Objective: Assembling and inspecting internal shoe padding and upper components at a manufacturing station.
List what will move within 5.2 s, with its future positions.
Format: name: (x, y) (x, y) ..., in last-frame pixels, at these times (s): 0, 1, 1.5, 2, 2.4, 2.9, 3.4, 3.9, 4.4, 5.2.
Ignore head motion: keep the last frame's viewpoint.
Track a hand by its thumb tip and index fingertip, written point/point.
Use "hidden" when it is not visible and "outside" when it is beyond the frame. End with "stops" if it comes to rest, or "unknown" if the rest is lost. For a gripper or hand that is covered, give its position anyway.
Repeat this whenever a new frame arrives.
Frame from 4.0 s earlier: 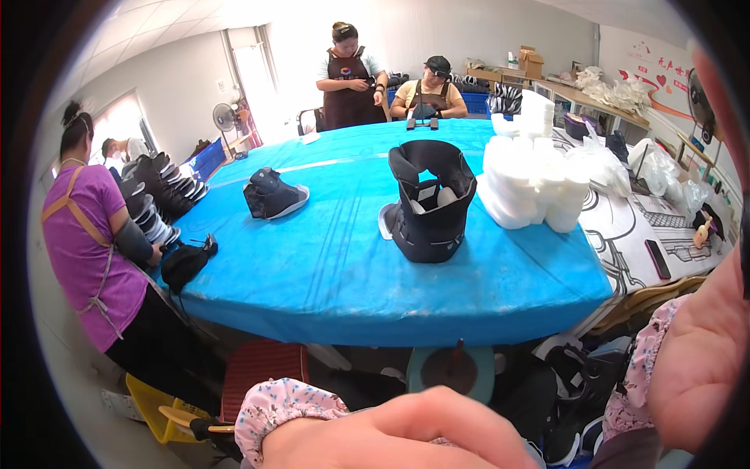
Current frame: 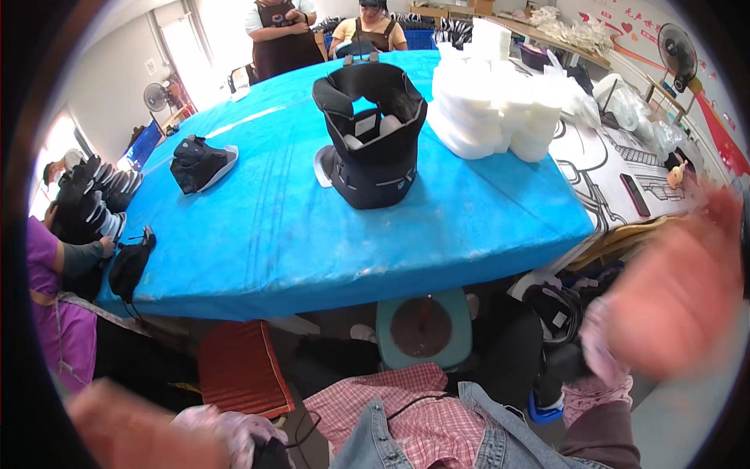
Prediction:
black padded boot upper: (371, 141) (349, 324) (268, 343) (314, 328) (274, 358) (312, 351) (329, 351) (393, 364) (398, 341) (391, 341)
round metal stand with upright rod: (421, 325) (421, 325) (421, 325) (421, 325) (403, 336) (410, 342) (414, 340) hidden hidden hidden
right hand: (598, 303)/(624, 249) (398, 288)/(381, 263) (550, 333)/(531, 322) (494, 347)/(490, 335) (399, 316)/(404, 308) (408, 328)/(420, 326) (427, 416)/(418, 409) (461, 330)/(447, 318) (438, 306)/(437, 297) (412, 284)/(421, 289)

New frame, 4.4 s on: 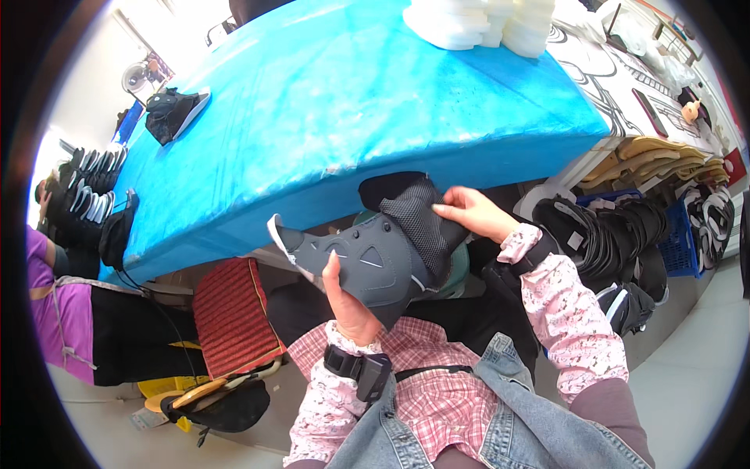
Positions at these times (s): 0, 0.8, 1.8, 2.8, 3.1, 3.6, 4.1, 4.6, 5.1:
left hand: (329, 264)/(355, 240) (351, 271)/(376, 248) (355, 273)/(381, 254) (353, 280)/(377, 258) (349, 277)/(378, 255) (357, 276)/(380, 259) (358, 264)/(377, 247) (396, 272)/(413, 259) (365, 241)/(390, 232)
right hand: (437, 209)/(437, 201) (408, 190)/(420, 197) (432, 186)/(432, 202) (427, 172)/(427, 171) (432, 200)/(424, 213) (402, 205)/(415, 207) (399, 194)/(413, 198) (445, 183)/(444, 187) (396, 195)/(410, 190)

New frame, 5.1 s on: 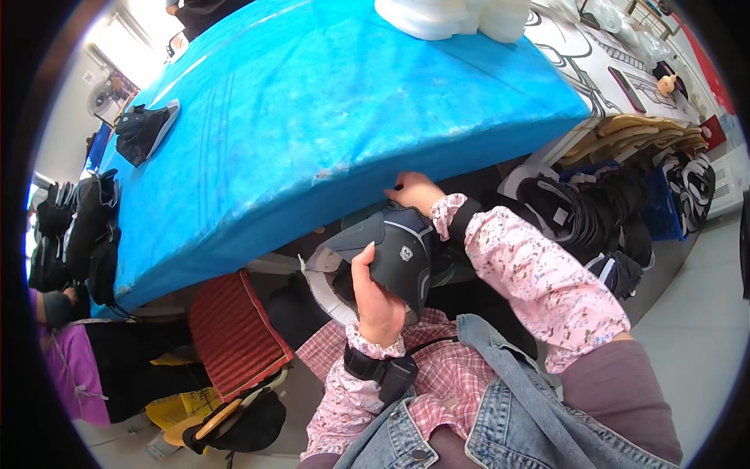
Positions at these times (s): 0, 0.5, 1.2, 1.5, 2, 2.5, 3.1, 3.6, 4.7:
black padded boot upper: (389, 252) (394, 249) (369, 253) (392, 248) (366, 247) (357, 247) (361, 244) (336, 248) (354, 251)
blue crate filled with stacked black boot uppers: (592, 225) (592, 225) (592, 225) (592, 225) (586, 246) (587, 267) (580, 264) (588, 247) (633, 217)
left hand: (366, 244)/(389, 231) (375, 251)/(395, 238) (336, 242)/(356, 226) (327, 236)/(352, 222) (311, 235)/(334, 223) (306, 233)/(330, 222) (306, 232)/(329, 223) (271, 242)/(290, 242) (295, 238)/(326, 231)
right hand: (384, 190)/(396, 184) (397, 175)/(403, 178) (388, 179)/(392, 182) (551, 242)/(545, 241) (532, 287)/(520, 284) (568, 345)/(556, 342) (543, 338)/(529, 331) (555, 317)/(541, 308) (597, 246)/(586, 240)

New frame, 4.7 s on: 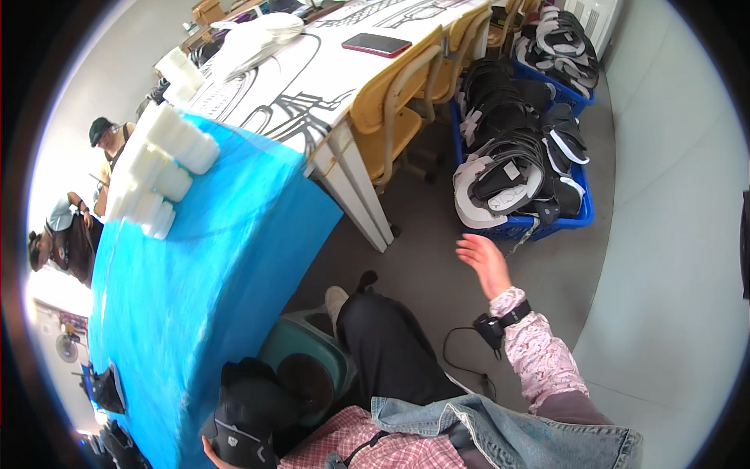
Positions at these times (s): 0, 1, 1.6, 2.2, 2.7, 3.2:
black padded boot upper: (250, 416) (249, 419) (263, 400) (273, 406) (277, 397) (292, 416)
left hand: (205, 435)/(223, 415) (225, 445)/(231, 420) (245, 425)/(244, 406) (249, 437)/(249, 415) (255, 431)/(253, 410) (275, 441)/(273, 421)
right hand: (481, 234)/(466, 234) (211, 363)/(225, 331) (248, 348)/(256, 332) (267, 348)/(274, 339) (269, 344)/(272, 335) (279, 373)/(278, 368)

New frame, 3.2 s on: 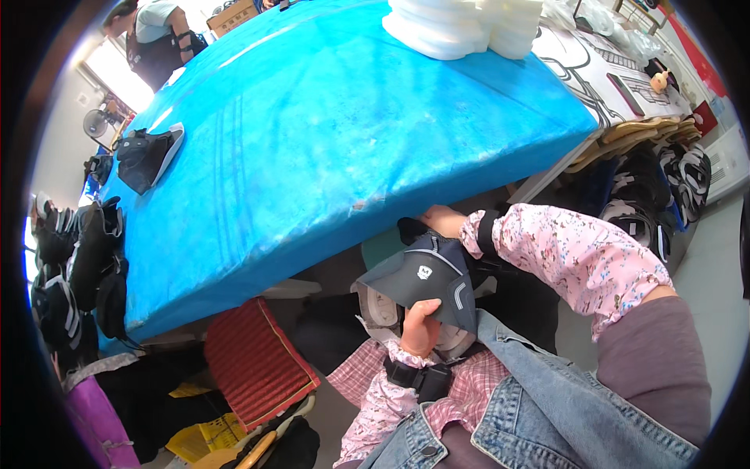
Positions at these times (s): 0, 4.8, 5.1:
black padded boot upper: (422, 279) (420, 260) (441, 252)
left hand: (429, 299)/(437, 275) (408, 239)/(450, 229) (404, 240)/(453, 229)
right hand: (416, 228)/(413, 222) (480, 210)/(489, 210) (495, 210)/(506, 204)

